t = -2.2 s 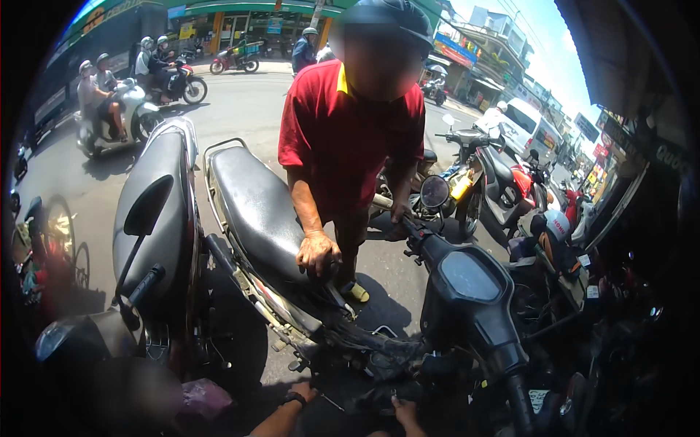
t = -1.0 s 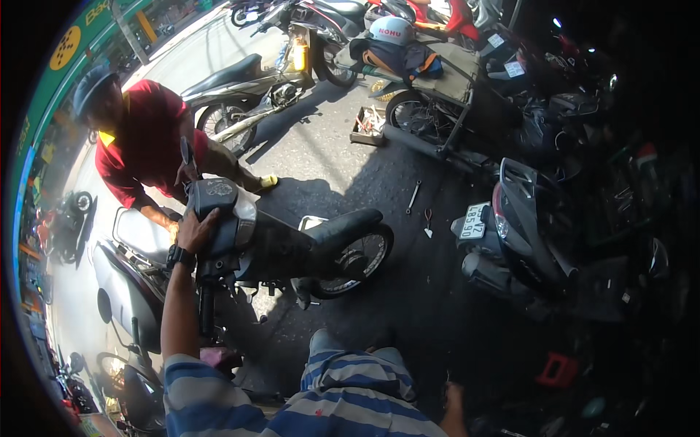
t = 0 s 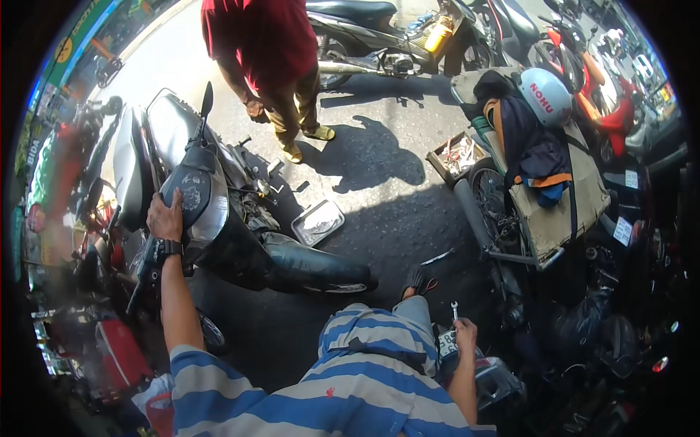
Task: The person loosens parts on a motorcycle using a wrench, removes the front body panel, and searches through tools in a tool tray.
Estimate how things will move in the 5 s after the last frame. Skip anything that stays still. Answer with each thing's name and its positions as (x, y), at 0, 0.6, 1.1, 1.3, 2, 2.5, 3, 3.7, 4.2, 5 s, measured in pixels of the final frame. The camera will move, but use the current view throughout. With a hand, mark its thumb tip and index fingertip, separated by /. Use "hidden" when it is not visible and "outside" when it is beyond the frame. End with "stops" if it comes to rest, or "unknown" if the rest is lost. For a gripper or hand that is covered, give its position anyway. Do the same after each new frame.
black motorcycle handlebar with speedometer: (195, 194) (188, 181) (173, 178) (174, 176) (163, 180) (149, 198) (154, 195) hidden hidden hidden
silver combination wrench: (455, 314) (416, 151) (267, 97) (229, 93) (179, 94) (165, 112) (217, 108) (268, 173) (289, 198) (286, 188)
small dark metal bolt: hidden hidden hidden hidden hidden hidden hidden (269, 166) (290, 186) (291, 177)
left hand: (176, 191)/(160, 199) (175, 120)/(164, 131) (145, 129)/(142, 135) (147, 128)/(144, 133) (138, 140)/(137, 146) (121, 169)/(123, 177) (193, 186)/(196, 189) (265, 173)/(268, 173) (288, 197)/(290, 197) (286, 188)/(289, 188)
right hand: (456, 322)/(453, 323) (420, 154)/(420, 158) (269, 96)/(273, 97) (230, 93)/(233, 94) (181, 90)/(185, 93) (166, 106)/(173, 109) (217, 105)/(222, 106) (268, 166)/(271, 166) (289, 186)/(291, 186) (289, 177)/(292, 178)

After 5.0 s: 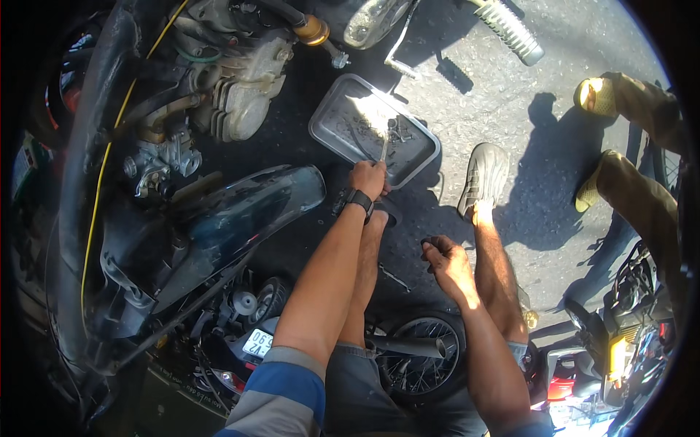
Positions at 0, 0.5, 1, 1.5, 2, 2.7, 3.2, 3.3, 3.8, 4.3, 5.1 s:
silver combination wrench: (384, 151) (382, 155) (333, 147) (375, 143) stops
small dark metal bolt: (427, 243) (418, 243) (386, 252) (366, 261) (375, 244) (331, 185) (303, 150) (296, 164) hidden hidden hidden
left hand: (383, 159)/(385, 176) (378, 165)/(380, 182) (328, 171)/(331, 173) (88, 215)/(106, 184) (125, 203)/(138, 173) (143, 190)/(154, 163) (175, 225)/(181, 204) (199, 247)/(202, 226) (222, 318)/(218, 311) (191, 298)/(186, 291) (183, 285)/(183, 289)
right hand: (426, 244)/(425, 244) (418, 247)/(418, 246) (383, 254)/(382, 255) (364, 262)/(366, 262) (373, 247)/(375, 250) (329, 191)/(338, 189) (302, 154)/(309, 143) (295, 165)/(301, 154) (275, 177)/(264, 164) (237, 155)/(225, 149) (244, 148)/(241, 137)

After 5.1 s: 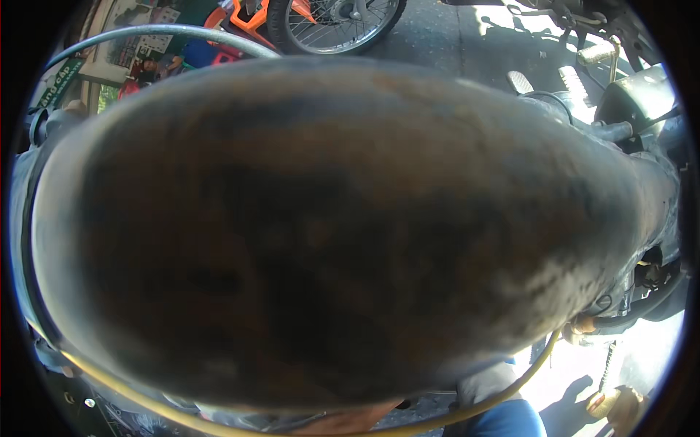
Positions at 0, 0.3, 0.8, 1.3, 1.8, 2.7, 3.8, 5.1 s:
slim silver wrench: hidden hidden hidden (484, 307) (522, 214) (531, 202) hidden (565, 203)
left hand: (217, 376)/(202, 360) (250, 364)/(230, 346) (280, 327)/(263, 324) (414, 325)/(408, 299) (438, 259)/(460, 245) (458, 266)/(470, 250) (459, 256)/(465, 230) (499, 267)/(502, 243)
right hand: (419, 301)/(425, 286) (468, 297)/(471, 289) (441, 293)/(447, 289) (484, 345)/(484, 338) (514, 278)/(521, 254) (510, 260)/(521, 235) (525, 253)/(537, 248) (536, 312)/(547, 265)

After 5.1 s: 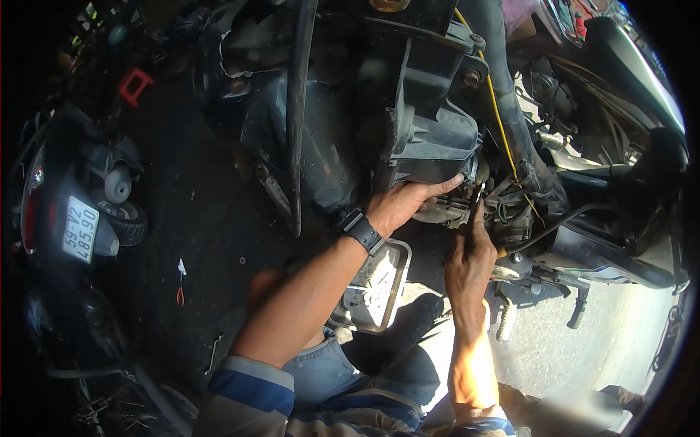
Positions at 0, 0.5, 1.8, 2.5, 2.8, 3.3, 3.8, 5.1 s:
right hand: (466, 232)/(479, 200) (484, 228)/(481, 210) (455, 220)/(470, 196) (464, 225)/(475, 203) (474, 222)/(479, 200) (482, 221)/(481, 218) (483, 221)/(478, 207) (468, 205)/(476, 192)

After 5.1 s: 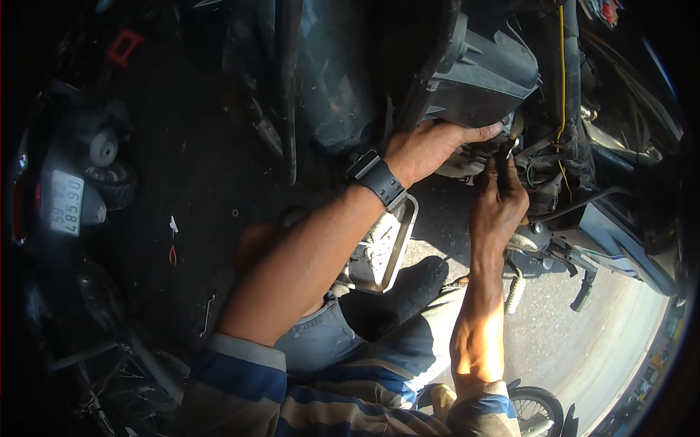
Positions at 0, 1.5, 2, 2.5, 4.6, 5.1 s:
left hand: (504, 134)/(483, 120) (351, 225)/(352, 221) (209, 279)/(196, 242) unknown
right hand: (495, 162)/(503, 150) (441, 274)/(434, 268) (361, 256)/(368, 257) (292, 139)/(298, 132) (66, 89)/(68, 91) (96, 63)/(99, 64)

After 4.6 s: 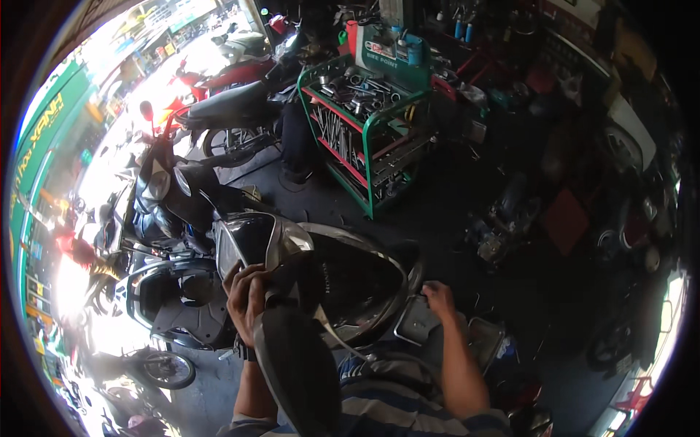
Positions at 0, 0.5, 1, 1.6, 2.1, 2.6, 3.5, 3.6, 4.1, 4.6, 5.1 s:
long L-shaped metal socket wrench: hidden hidden hidden (366, 114) (342, 57) (221, 77) (164, 128) (163, 129) (198, 119) (255, 105) (331, 102)
left hand: (261, 283)/(258, 271) (365, 387)/(359, 390) (409, 149)/(402, 152) (377, 116)/(375, 123) (360, 71)/(361, 74) (259, 84)/(256, 83) (203, 120)/(189, 120) (203, 123)/(185, 123) (238, 119)/(222, 118) (296, 109)/(286, 109) (365, 108)/(362, 109)
right hand: (426, 288)/(427, 287) (513, 303)/(512, 303) (544, 251)/(540, 256) (481, 157)/(482, 164) (474, 151)/(471, 156) (424, 122)/(420, 122) (419, 123)/(421, 124) (419, 124)/(420, 124) (419, 123)/(420, 123) (422, 121)/(422, 122) (413, 120)/(413, 122)

